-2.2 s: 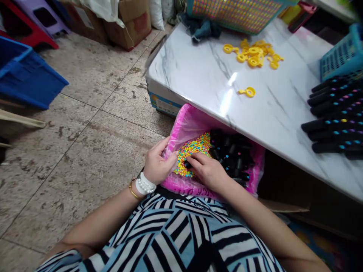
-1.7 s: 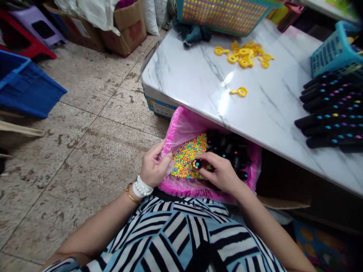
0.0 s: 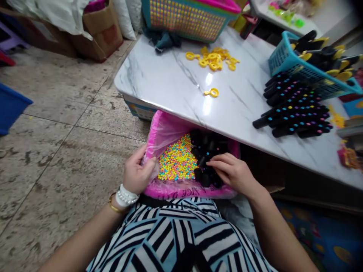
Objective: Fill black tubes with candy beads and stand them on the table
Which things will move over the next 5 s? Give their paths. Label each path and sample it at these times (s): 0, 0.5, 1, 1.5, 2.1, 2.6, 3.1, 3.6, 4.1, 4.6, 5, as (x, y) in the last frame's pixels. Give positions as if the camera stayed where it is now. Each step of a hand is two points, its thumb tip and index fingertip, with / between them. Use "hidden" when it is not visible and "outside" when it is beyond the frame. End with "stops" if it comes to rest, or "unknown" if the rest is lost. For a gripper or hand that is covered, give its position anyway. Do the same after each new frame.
black plastic tube: hidden (193, 172) (186, 167) (190, 170) (219, 158) (267, 131) stops
black plastic tube: hidden hidden hidden hidden hidden hidden (193, 151) (188, 160) (175, 169) (204, 158) (272, 137)
right hand: (215, 169)/(208, 165) (196, 174)/(194, 174) (187, 171)/(183, 166) (191, 175)/(188, 165) (221, 160)/(223, 148) (263, 136)/(264, 143) (194, 156)/(197, 153) (195, 161)/(187, 158) (178, 173)/(172, 165) (205, 164)/(204, 153) (271, 139)/(276, 142)

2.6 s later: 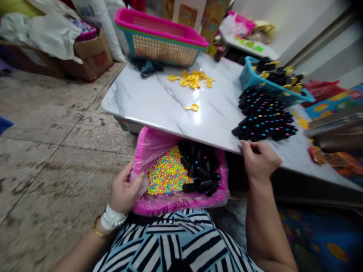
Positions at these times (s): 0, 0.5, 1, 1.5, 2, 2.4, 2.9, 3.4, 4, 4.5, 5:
black plastic tube: hidden (183, 162) (178, 172) (165, 182) (190, 169) (249, 143) (247, 139) stops
black plastic tube: hidden hidden hidden hidden hidden hidden (193, 178) (179, 180) (178, 179) (183, 181) (225, 163)
right hand: (241, 144)/(244, 149) (184, 167)/(187, 163) (185, 171)/(178, 169) (169, 186)/(163, 178) (192, 174)/(191, 164) (248, 145)/(254, 148) (197, 179)/(194, 174) (181, 183)/(175, 176) (179, 184)/(174, 180) (186, 185)/(183, 175) (222, 168)/(226, 158)

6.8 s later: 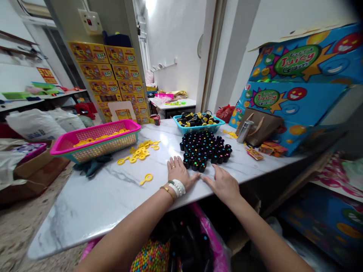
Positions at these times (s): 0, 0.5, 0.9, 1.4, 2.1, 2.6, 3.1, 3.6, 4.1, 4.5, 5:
pink plastic-lined basket of candy beads: (164, 243) (164, 243) (164, 243) (164, 243) outside outside outside outside outside outside outside
black plastic tube: hidden hidden hidden hidden outside outside outside (188, 216) (214, 166) hidden hidden
left hand: (198, 174)/(177, 159) (198, 164)/(180, 154) (199, 169)/(183, 157) outside/(138, 240) outside outside outside outside outside outside outside
right hand: (204, 177)/(211, 167) (199, 168)/(208, 169) (204, 169)/(212, 163) (188, 235)/(187, 229) outside outside outside (191, 222)/(192, 208) (213, 170)/(219, 173) (170, 259)/(167, 251) outside

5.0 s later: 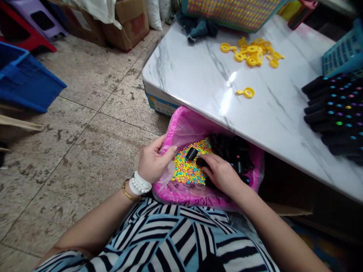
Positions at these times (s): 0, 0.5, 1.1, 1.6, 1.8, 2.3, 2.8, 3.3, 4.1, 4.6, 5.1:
pink plastic-lined basket of candy beads: (209, 160) (209, 161) (209, 160) (209, 161) (211, 160) (204, 166) (208, 162) (207, 160) (207, 162) stops
black plastic tube: (201, 162) (197, 172) (186, 176) (198, 170) (189, 176) (266, 160) (321, 132) stops
black plastic tube: (192, 154) (192, 154) (192, 154) (192, 154) (192, 154) (192, 154) (192, 154) (193, 163) (218, 175) (239, 168) (326, 137)
right hand: (202, 168)/(197, 158) (198, 173)/(196, 164) (190, 180)/(185, 172) (200, 173)/(196, 166) (191, 179)/(187, 172) (256, 165)/(260, 156) (253, 147)/(252, 154) (194, 166)/(193, 164) (222, 176)/(217, 167) (233, 174)/(235, 162) (312, 143)/(313, 156)

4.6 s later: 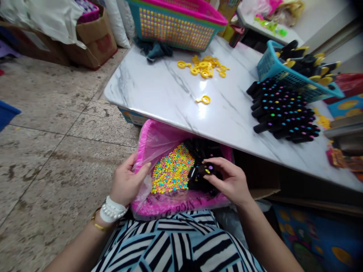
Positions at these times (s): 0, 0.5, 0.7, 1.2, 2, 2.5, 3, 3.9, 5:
pink plastic-lined basket of candy beads: (181, 169) (182, 171) (183, 168) (183, 164) (184, 167) (187, 168) (186, 169) (188, 172) (191, 169)
black plastic tube: (208, 168) (266, 129) (263, 132) (263, 132) (263, 132) (263, 132) (263, 132) hidden hidden
black plastic tube: hidden hidden hidden (174, 183) (186, 180) (177, 171) (192, 177) hidden hidden
right hand: (206, 175)/(205, 163) (260, 135)/(263, 145) (213, 166)/(211, 161) (178, 185)/(171, 180) (192, 184)/(186, 175) (179, 175)/(177, 174) (191, 182)/(191, 173) (224, 159)/(224, 162) (177, 168)/(172, 161)

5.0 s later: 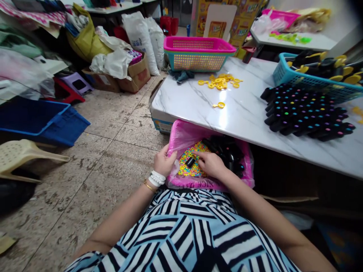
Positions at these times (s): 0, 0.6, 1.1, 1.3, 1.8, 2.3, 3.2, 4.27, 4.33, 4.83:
black plastic tube: (191, 162) (190, 165) (204, 162) (199, 162) (195, 167) (241, 155) (285, 131) stops
black plastic tube: hidden hidden hidden hidden hidden (211, 159) (208, 161) (203, 168) (201, 170) (219, 165)
right hand: (199, 159)/(194, 155) (194, 167)/(188, 164) (205, 167)/(200, 160) (202, 166)/(195, 160) (198, 171)/(191, 166) (240, 160)/(239, 150) (212, 166)/(210, 159) (206, 168)/(201, 166) (204, 169)/(199, 168) (220, 168)/(218, 160)

